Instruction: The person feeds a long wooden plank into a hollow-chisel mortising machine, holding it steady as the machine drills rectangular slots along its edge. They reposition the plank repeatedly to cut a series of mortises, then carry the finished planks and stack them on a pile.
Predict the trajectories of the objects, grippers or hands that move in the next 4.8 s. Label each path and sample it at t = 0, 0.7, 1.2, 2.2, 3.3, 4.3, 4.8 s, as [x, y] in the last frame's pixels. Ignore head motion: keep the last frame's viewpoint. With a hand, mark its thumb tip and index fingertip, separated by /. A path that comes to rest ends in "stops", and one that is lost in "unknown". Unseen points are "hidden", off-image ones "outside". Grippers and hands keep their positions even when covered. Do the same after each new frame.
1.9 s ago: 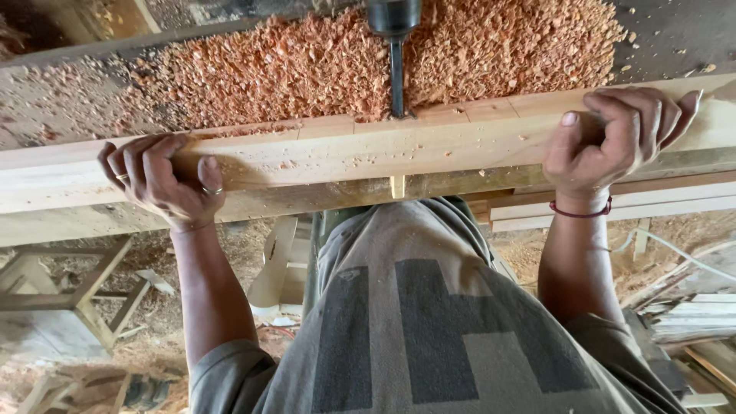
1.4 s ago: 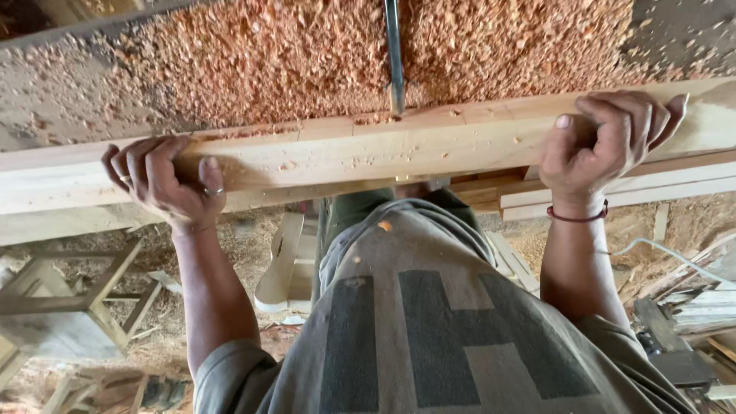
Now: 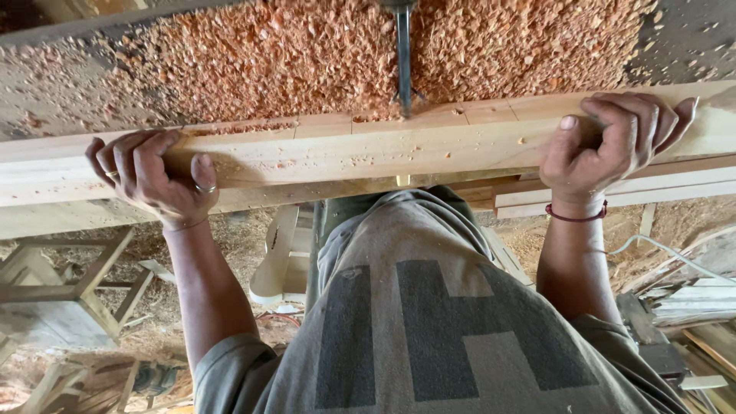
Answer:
long pale wooden plank: [360, 148] [364, 170] [354, 164] [352, 156] [348, 168] [343, 157] [332, 128]
left hand: [197, 151]/[177, 140] [197, 173]/[174, 157] [192, 168]/[173, 153] [187, 161]/[166, 145] [186, 172]/[166, 158] [177, 167]/[154, 152] [148, 144]/[133, 127]
right hand: [572, 114]/[586, 112] [575, 135]/[585, 131] [554, 131]/[565, 129] [559, 122]/[572, 119] [547, 138]/[557, 133] [548, 122]/[559, 119] [567, 85]/[570, 80]

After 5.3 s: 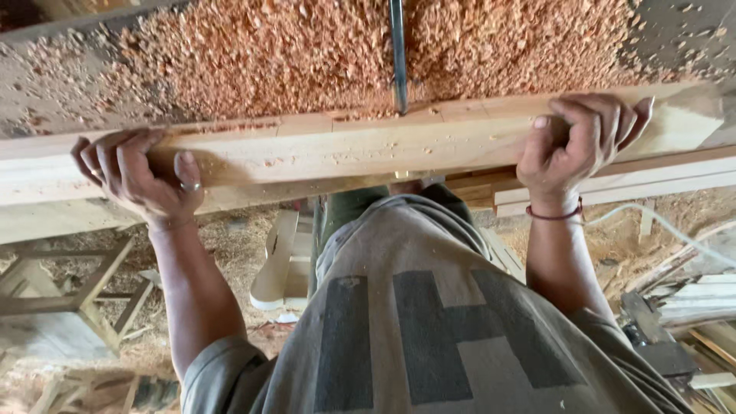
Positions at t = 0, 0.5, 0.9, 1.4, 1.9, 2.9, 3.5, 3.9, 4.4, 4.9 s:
long pale wooden plank: [343, 147] [337, 143] [335, 137] [331, 115] [335, 139] [332, 143] [328, 139] [328, 135] [322, 116] [329, 148]
left hand: [178, 153]/[159, 139] [171, 150]/[153, 137] [172, 145]/[151, 137] [158, 124]/[140, 116] [166, 148]/[144, 137] [155, 129]/[157, 135] [148, 126]/[151, 122] [145, 118]/[153, 118] [132, 105]/[138, 126] [149, 133]/[152, 141]
right hand: [546, 111]/[551, 106] [535, 109]/[543, 107] [536, 101]/[544, 101] [547, 72]/[556, 69] [547, 102]/[552, 95] [617, 98]/[622, 98] [625, 87]/[623, 94] [623, 82]/[625, 89] [638, 46]/[641, 55] [615, 93]/[618, 99]

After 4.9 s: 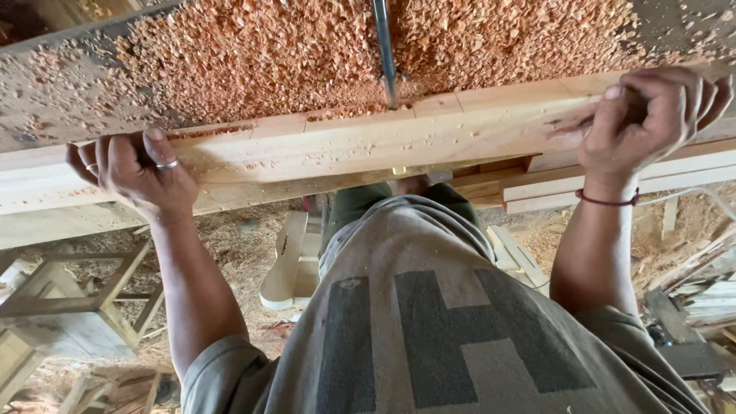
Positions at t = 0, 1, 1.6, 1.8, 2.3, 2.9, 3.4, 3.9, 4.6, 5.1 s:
long pale wooden plank: [319, 145] [309, 144] [311, 128] [305, 142] [307, 136] [308, 136] [308, 133] [307, 125] [307, 175] [285, 210]
left hand: [143, 134]/[149, 141] [138, 132]/[146, 150] [118, 122]/[131, 132] [130, 130]/[143, 138] [138, 133]/[145, 153] [140, 127]/[147, 157] [140, 128]/[150, 153] [132, 120]/[144, 153] [171, 153]/[170, 162] [159, 206]/[149, 191]
right hand: [618, 81]/[623, 87] [603, 80]/[613, 86] [606, 51]/[621, 61] [602, 76]/[607, 84] [614, 59]/[620, 70] [614, 62]/[624, 64] [626, 46]/[634, 56] [637, 23]/[641, 35] [608, 114]/[614, 114] unknown

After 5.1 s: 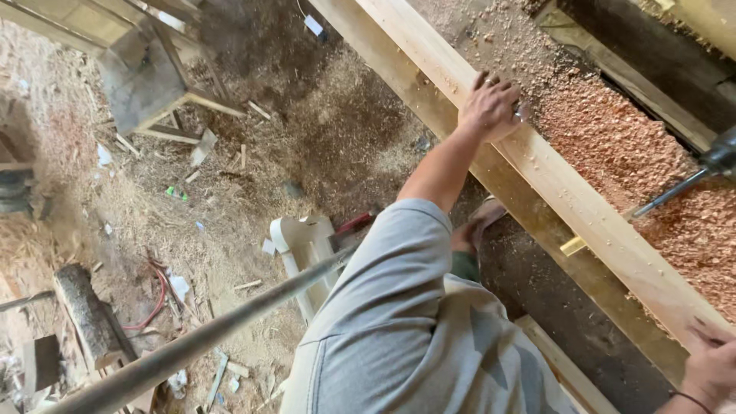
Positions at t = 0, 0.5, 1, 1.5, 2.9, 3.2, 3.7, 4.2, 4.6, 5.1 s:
long pale wooden plank: [552, 178] [560, 163] [567, 161] [558, 161] [590, 185] [596, 195] [607, 203] [612, 208] [623, 212] [621, 203]
left hand: [533, 103]/[519, 95] [547, 81]/[532, 78] [556, 77]/[542, 72] [516, 87]/[502, 55] [460, 20]/[412, 7] [466, 26]/[422, 12] [485, 31]/[436, 14] [485, 35]/[438, 16] [491, 29]/[445, 13] [477, 18]/[435, 3]

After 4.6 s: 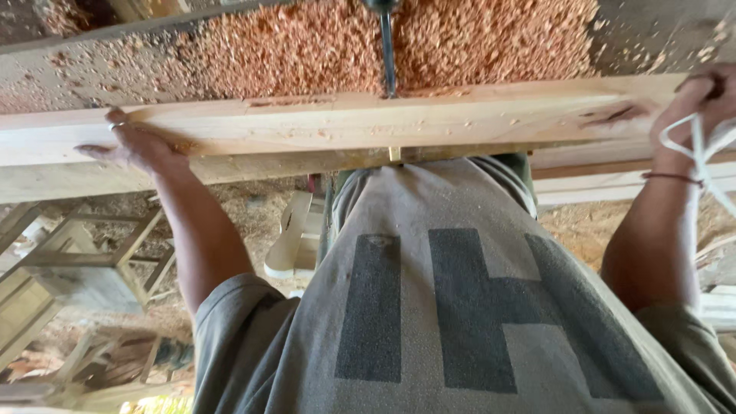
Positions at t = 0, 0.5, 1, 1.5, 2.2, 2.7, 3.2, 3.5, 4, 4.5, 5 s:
long pale wooden plank: [382, 122] [372, 118] [365, 113] [364, 121] [355, 114] [356, 115] [347, 111] [341, 113] [335, 110] [329, 112] [330, 119]
left hand: [109, 109]/[73, 145] [92, 109]/[58, 143] [78, 114]/[48, 139] [81, 118]/[46, 138] [60, 109]/[21, 130] [64, 111]/[11, 123] [43, 91]/[8, 124] [30, 96]/[8, 124] [31, 98]/[18, 115] [28, 108]/[51, 97] [25, 102]/[44, 83]
right hand: [706, 86]/[690, 89] [697, 93]/[691, 88] [696, 83]/[688, 77] [685, 100]/[676, 92] [685, 88]/[678, 81] [680, 89]/[674, 80] [671, 83]/[671, 75] [665, 87]/[661, 84] [653, 78]/[652, 75] [647, 76]/[645, 78] [641, 92]/[640, 87]

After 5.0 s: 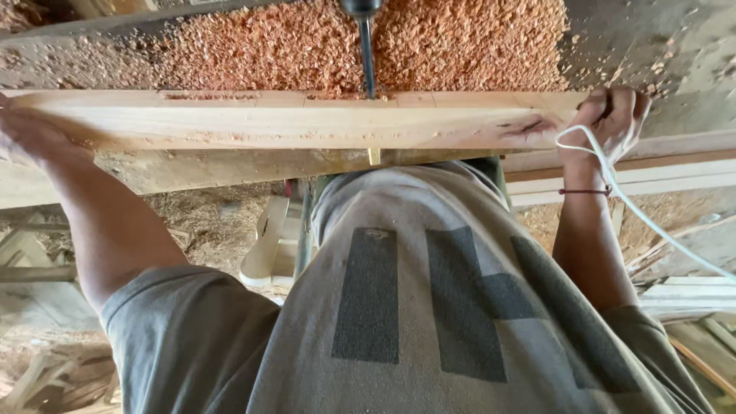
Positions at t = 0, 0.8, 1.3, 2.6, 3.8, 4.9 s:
long pale wooden plank: [308, 122] [309, 124] [308, 124] [309, 130] [332, 119] [353, 118]
left hand: outside outside/[7, 101] outside/[13, 78] outside/[14, 97] [31, 106]/outside [63, 112]/[22, 149]
right hand: [603, 100]/[602, 96] [597, 101]/[596, 101] [595, 104]/[594, 105] [590, 110]/[587, 110] [641, 80]/[640, 85] [663, 76]/[654, 67]

